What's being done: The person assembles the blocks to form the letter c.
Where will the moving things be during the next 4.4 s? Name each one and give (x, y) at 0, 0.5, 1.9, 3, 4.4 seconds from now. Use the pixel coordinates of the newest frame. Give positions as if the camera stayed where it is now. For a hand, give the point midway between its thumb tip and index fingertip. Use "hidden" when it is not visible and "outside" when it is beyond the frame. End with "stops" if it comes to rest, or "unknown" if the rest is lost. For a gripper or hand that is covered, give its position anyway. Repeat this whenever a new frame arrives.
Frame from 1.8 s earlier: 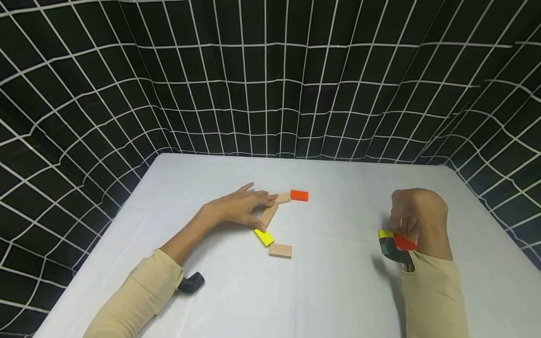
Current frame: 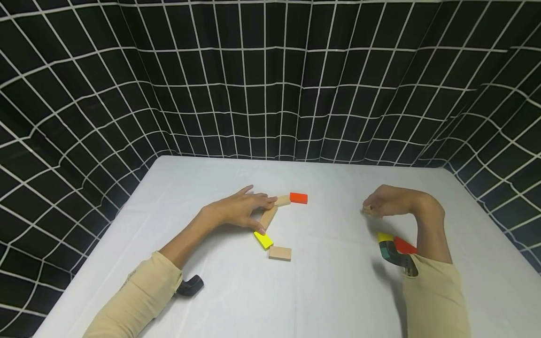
plain wooden block: (369, 211) (368, 208) (327, 197) (313, 200) (317, 201)
right hand: (373, 210) (370, 208) (337, 199) (325, 205) (332, 200)

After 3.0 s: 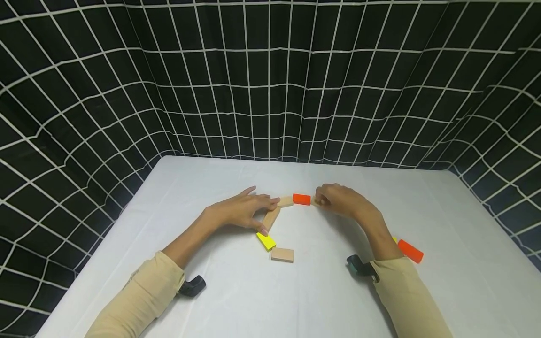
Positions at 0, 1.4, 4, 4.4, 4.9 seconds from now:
red-orange block: (410, 251) (410, 251) (401, 222) (390, 215) (378, 216)
right hand: (329, 207) (335, 202) (409, 226) (396, 219) (384, 220)

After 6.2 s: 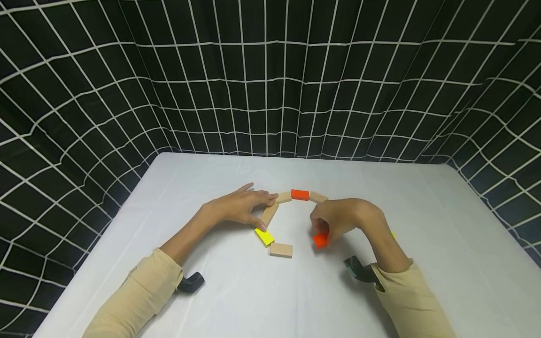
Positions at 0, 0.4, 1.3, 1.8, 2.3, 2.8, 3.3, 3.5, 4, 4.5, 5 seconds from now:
red-orange block: (322, 239) (307, 253) stops
yellow block: (394, 236) (394, 236) (394, 236) (394, 236) (394, 236) (394, 236) (394, 236) (387, 236) (385, 233) (382, 230) (359, 223)
right hand: (330, 243) (315, 255) (310, 256) (310, 256) (318, 239) (351, 219) (385, 229) (390, 232) (392, 232) (393, 233) (372, 226)

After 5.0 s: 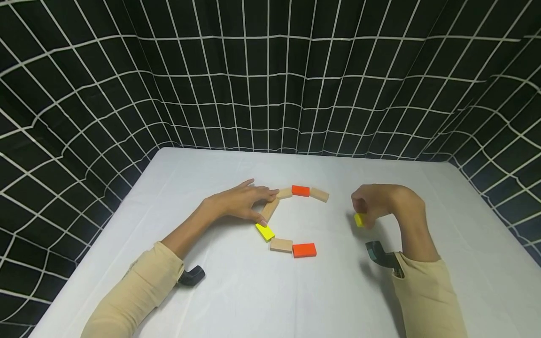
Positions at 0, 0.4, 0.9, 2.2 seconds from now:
yellow block: (360, 220) (344, 227) (323, 245) hidden
right hand: (373, 223) (353, 230) (332, 246) unknown

